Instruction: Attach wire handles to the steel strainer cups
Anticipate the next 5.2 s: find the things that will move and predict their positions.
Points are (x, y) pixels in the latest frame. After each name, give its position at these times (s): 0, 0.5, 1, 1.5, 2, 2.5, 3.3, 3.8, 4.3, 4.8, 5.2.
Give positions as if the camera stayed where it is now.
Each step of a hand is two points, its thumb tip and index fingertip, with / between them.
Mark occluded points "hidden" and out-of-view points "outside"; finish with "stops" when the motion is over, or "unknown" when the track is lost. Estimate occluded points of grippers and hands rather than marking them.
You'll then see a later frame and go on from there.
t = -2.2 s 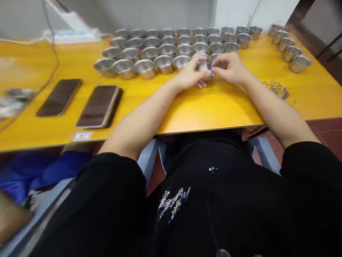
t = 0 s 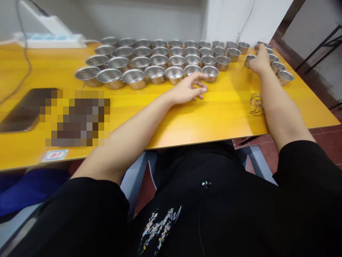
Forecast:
steel strainer cup with wire handle: (250, 62) (251, 62) (251, 62) (251, 62) (230, 62) (194, 62) (198, 69) (195, 64) (214, 50) (256, 70) (256, 70)
perforated steel strainer cup: (244, 48) (244, 35) (245, 24) (208, 97) (205, 95) stops
left hand: (204, 93)/(207, 79) (206, 99)/(210, 88) (206, 97)/(209, 87) (211, 109)/(215, 81) (210, 97)/(210, 75) (210, 83)/(198, 41) (207, 89)/(203, 52) unknown

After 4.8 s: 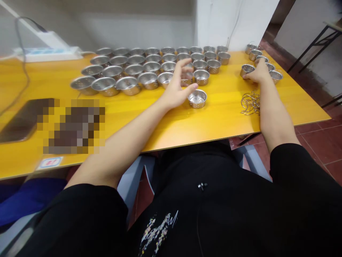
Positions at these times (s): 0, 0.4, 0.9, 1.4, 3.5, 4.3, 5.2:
steel strainer cup with wire handle: (247, 71) (247, 71) (245, 59) (244, 56) (242, 47) stops
perforated steel strainer cup: (197, 99) (197, 99) (197, 99) (197, 99) (196, 101) (198, 103) (193, 120)
left hand: (197, 86)/(191, 59) (196, 86)/(191, 59) (197, 87)/(193, 61) (197, 90)/(193, 68) (199, 116)/(201, 85) (200, 119)/(204, 86) (196, 131)/(193, 108)
right hand: (243, 79)/(256, 63) (245, 76)/(252, 76) (243, 74)/(246, 68) (237, 68)/(242, 61) (250, 57)/(247, 55) (247, 97)/(248, 96) (224, 74)/(227, 76)

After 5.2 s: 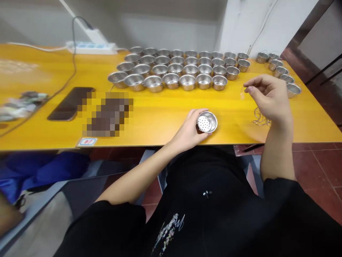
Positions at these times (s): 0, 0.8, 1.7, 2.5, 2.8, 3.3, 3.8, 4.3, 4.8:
perforated steel strainer cup: (206, 123) (208, 123) (206, 123) (205, 121) (202, 117) (203, 119) (203, 118) (203, 119) (200, 119)
curved wire handle: (244, 90) (222, 99) (216, 107) (217, 116) (215, 117) (213, 117) (212, 118) (212, 118) (208, 120)
left hand: (208, 134)/(207, 112) (214, 135)/(211, 110) (219, 139)/(211, 110) (218, 137)/(211, 108) (212, 132)/(204, 107) (212, 134)/(207, 109) (212, 136)/(208, 109) stops
right hand: (243, 86)/(245, 87) (216, 106)/(224, 102) (215, 114)/(219, 110) (219, 118)/(222, 119) (217, 122)/(222, 124) (217, 119)/(223, 125) (215, 125)/(221, 125) (214, 127)/(220, 125) (206, 130)/(216, 128)

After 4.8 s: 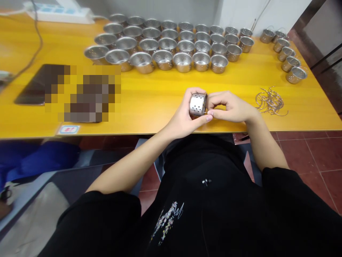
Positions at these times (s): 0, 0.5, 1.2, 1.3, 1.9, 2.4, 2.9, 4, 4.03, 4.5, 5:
left hand: (211, 124)/(205, 95) (206, 121)/(202, 94) (204, 122)/(199, 92) (205, 122)/(199, 92) (204, 123)/(197, 93) (204, 123)/(199, 90) (203, 123)/(198, 93) (198, 127)/(199, 94) (198, 127)/(199, 94) (202, 128)/(200, 96) (204, 122)/(198, 96)
right hand: (204, 116)/(214, 115) (202, 114)/(213, 114) (202, 116)/(209, 115) (202, 116)/(208, 115) (202, 118)/(209, 116) (201, 116)/(210, 115) (203, 115)/(209, 116) (202, 117)/(208, 118) (201, 117)/(208, 118) (202, 120)/(208, 118) (203, 116)/(205, 114)

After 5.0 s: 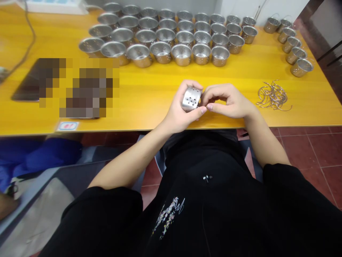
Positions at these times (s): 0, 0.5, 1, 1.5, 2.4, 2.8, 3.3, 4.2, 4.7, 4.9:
perforated steel strainer cup: (192, 99) (192, 100) (195, 103) (197, 106) (195, 103) (195, 103) (197, 104) (195, 102) (195, 102) (188, 97)
curved wire handle: (203, 100) (203, 100) (205, 104) (208, 106) (206, 105) (206, 105) (207, 105) hidden hidden hidden
left hand: (204, 117)/(199, 91) (204, 120)/(199, 94) (207, 122)/(203, 98) (212, 124)/(204, 101) (209, 120)/(202, 98) (211, 119)/(203, 98) (210, 120)/(205, 97) (210, 113)/(205, 95) (207, 112)/(203, 95) (201, 104)/(198, 90)
right hand: (203, 111)/(205, 109) (204, 109)/(206, 109) (204, 117)/(205, 117) (205, 123)/(207, 123) (204, 121)/(205, 119) (203, 119)/(206, 119) (203, 121)/(207, 119) (202, 118)/(204, 114) (203, 112)/(205, 116) (189, 103)/(201, 111)

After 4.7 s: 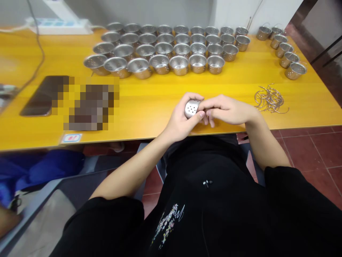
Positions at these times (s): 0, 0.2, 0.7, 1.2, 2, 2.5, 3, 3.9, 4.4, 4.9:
perforated steel strainer cup: (192, 109) (186, 104) (188, 104) (185, 103) (183, 104) (182, 102) (183, 103) (180, 105) (177, 104) (174, 102)
left hand: (205, 118)/(200, 101) (199, 111)/(195, 97) (200, 107)/(194, 97) (198, 105)/(191, 95) (195, 110)/(190, 96) (193, 109)/(189, 94) (194, 107)/(189, 93) (192, 109)/(185, 96) (190, 108)/(184, 96) (184, 105)/(177, 92)
right hand: (200, 118)/(203, 122) (187, 111)/(199, 118) (185, 102)/(196, 115) (186, 92)/(196, 111) (178, 99)/(193, 115) (178, 99)/(188, 111) (176, 97)/(192, 112) (176, 98)/(190, 113) (174, 94)/(189, 113) (173, 98)/(184, 112)

